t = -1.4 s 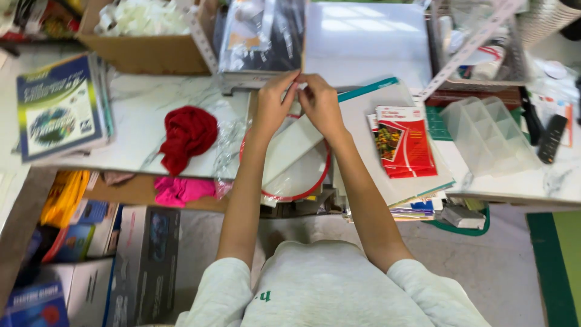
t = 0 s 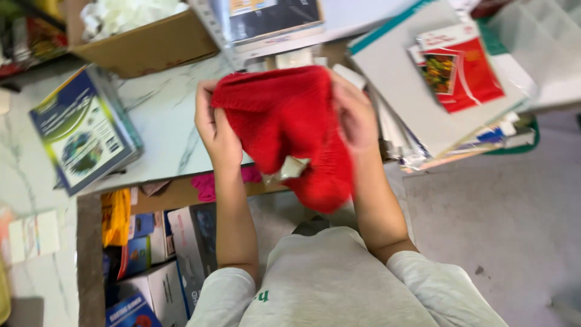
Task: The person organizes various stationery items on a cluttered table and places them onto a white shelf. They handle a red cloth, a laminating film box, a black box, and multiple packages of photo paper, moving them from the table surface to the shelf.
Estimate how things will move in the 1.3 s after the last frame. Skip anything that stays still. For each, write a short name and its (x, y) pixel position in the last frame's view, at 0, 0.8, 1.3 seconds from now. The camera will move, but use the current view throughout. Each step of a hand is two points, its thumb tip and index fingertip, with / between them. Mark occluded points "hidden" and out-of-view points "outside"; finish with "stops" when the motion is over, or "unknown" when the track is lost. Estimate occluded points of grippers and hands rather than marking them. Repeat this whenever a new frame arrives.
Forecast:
red cloth: (286, 127) (461, 54) (426, 74)
left hand: (231, 99)/(232, 86) (419, 36)/(409, 51) (394, 32)/(396, 43)
right hand: (287, 91)/(280, 89) (435, 50)/(438, 23) (438, 33)/(435, 20)

